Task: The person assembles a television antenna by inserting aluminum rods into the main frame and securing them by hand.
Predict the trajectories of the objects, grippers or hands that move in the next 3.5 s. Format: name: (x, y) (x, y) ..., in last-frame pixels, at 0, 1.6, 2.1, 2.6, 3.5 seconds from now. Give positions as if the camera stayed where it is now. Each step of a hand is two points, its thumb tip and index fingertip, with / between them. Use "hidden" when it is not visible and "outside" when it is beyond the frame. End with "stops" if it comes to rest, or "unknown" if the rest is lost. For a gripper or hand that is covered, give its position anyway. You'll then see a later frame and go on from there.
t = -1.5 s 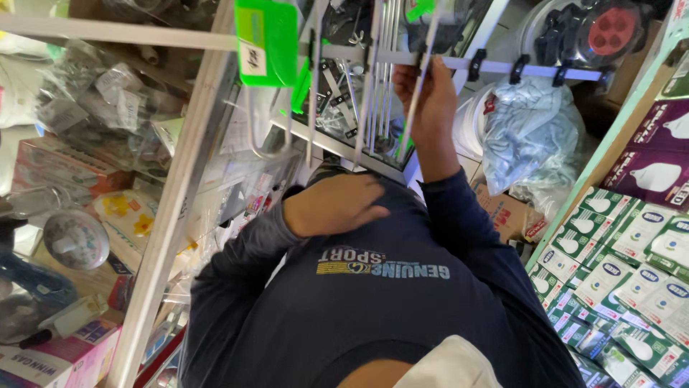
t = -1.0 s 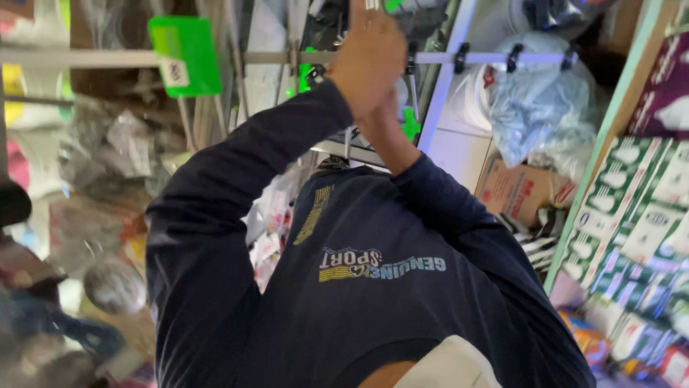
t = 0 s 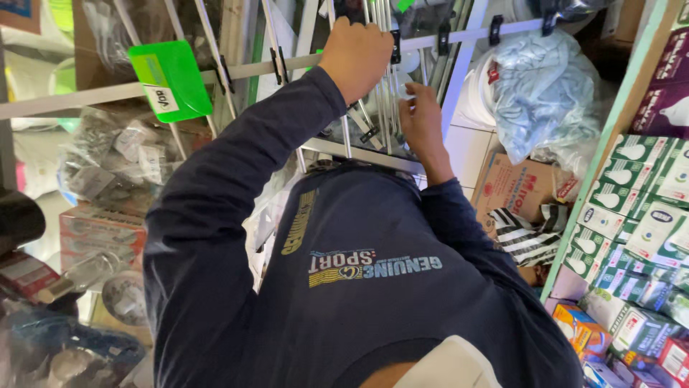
TV antenna frame with green box: (280, 66) hidden hidden (305, 35) (314, 65)
straight aluminum rod: hidden (421, 54) (416, 37) (438, 41) outside
right hand: (404, 101)/(408, 85) (391, 85)/(396, 50) (435, 85)/(435, 65) (469, 105)/(465, 95) (485, 39)/outside

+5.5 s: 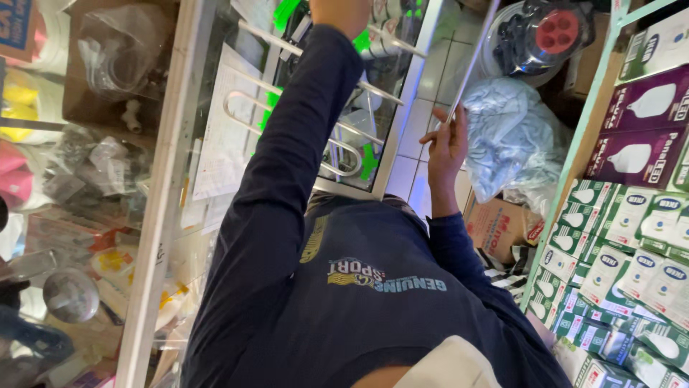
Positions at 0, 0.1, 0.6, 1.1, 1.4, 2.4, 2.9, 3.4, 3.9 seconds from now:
straight aluminum rod: (474, 56) (465, 53) (442, 70) (437, 70) (418, 61) (338, 103) (327, 122) (301, 132) (307, 112)
right hand: (445, 125)/(459, 103) (444, 127)/(456, 104) (437, 137)/(443, 114) (435, 138)/(439, 114) (421, 139)/(423, 116) (434, 146)/(436, 140) (424, 158)/(425, 150) (402, 175)/(405, 168) (410, 137)/(414, 130)

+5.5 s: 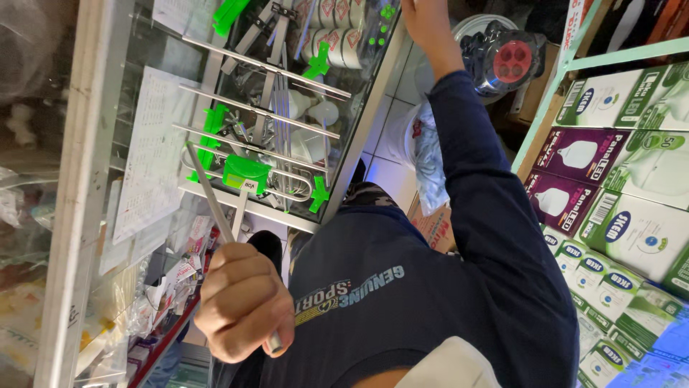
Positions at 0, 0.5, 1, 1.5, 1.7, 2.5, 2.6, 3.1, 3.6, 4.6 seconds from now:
straight aluminum rod: (224, 226) (233, 212) (236, 214) (240, 212) (240, 214) (237, 229) (234, 230) (233, 158) (291, 108) (262, 196)
left hand: (294, 337)/(281, 298) (304, 287)/(292, 261) (307, 286)/(296, 256) (311, 283)/(302, 255) (309, 284)/(300, 256) (294, 301)/(291, 273) (263, 304)/(267, 275) (71, 192)/(117, 184) (333, 144)/(336, 128) (371, 204)/(359, 200)

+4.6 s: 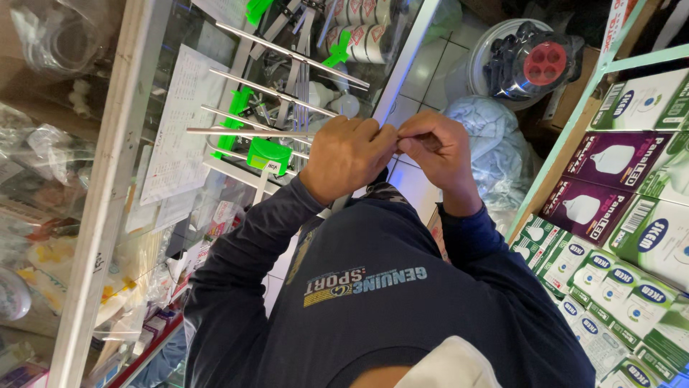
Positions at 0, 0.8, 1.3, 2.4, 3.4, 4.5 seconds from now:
straight aluminum rod: (291, 135) (287, 142) (294, 156) (252, 178) (262, 207) (391, 98)
left hand: (395, 146)/(385, 139) (376, 161)/(367, 158) (383, 150)/(376, 147) (334, 160)/(326, 154) (353, 215)/(335, 211) (302, 64)/(285, 44)
right hand: (402, 142)/(403, 136) (387, 157)/(389, 149) (393, 142)/(394, 137) (419, 81)/(420, 77) (406, 26)/(418, 10) (403, 132)/(390, 124)

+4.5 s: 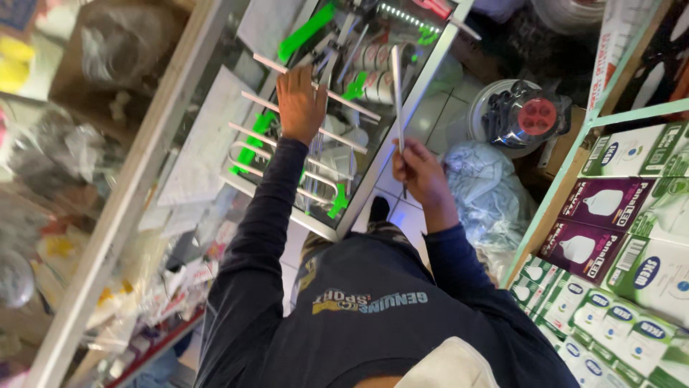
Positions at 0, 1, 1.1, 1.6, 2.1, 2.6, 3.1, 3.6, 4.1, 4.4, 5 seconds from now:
TV antenna frame with green box: (305, 123) (309, 117) (307, 123) (311, 150) (318, 150) (320, 157) stops
straight aluminum rod: (399, 121) (424, 150) (422, 147) (406, 133) (405, 129) (427, 118) (394, 103) (388, 100) (384, 93) (384, 95) (391, 94)
left hand: (325, 88)/(313, 70) (333, 65)/(324, 68) (331, 67)/(322, 70) (330, 95)/(320, 97) (335, 98)/(326, 102) (341, 102)/(328, 107) (339, 97)/(334, 93) (340, 94)/(333, 89) stops
right hand: (408, 150)/(397, 143) (423, 177)/(415, 168) (422, 174)/(414, 165) (412, 161)/(402, 153) (412, 156)/(401, 148) (432, 145)/(425, 136) (417, 133)/(415, 121) (413, 121)/(410, 112) (421, 109)/(416, 102) (421, 111)/(415, 104) (424, 109)/(420, 105)

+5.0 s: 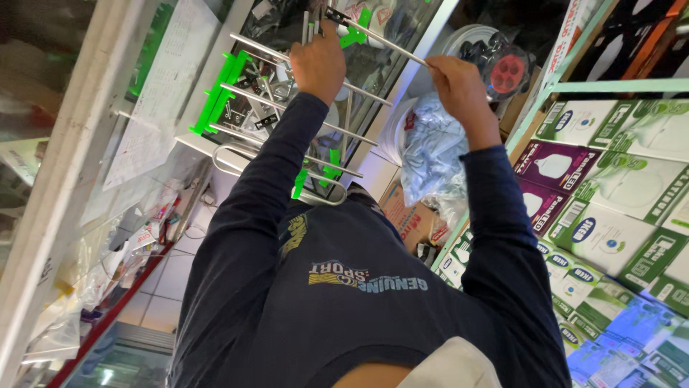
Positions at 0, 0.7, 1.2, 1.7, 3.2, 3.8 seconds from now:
TV antenna frame with green box: (304, 114) (307, 122) (307, 122) (308, 123) (298, 126) (314, 142)
straight aluminum rod: (395, 47) (390, 52) (391, 45) (385, 47) (392, 53) (441, 48)
left hand: (329, 42)/(322, 26) (333, 51)/(325, 29) (336, 53)/(327, 29) (336, 54)/(327, 31) (345, 42)/(332, 43) (389, 28)/(372, 21)
right hand: (432, 70)/(428, 64) (424, 67)/(425, 65) (422, 61)/(425, 61) (413, 62)/(418, 62) (417, 72)/(420, 74) (489, 56)/(496, 11)

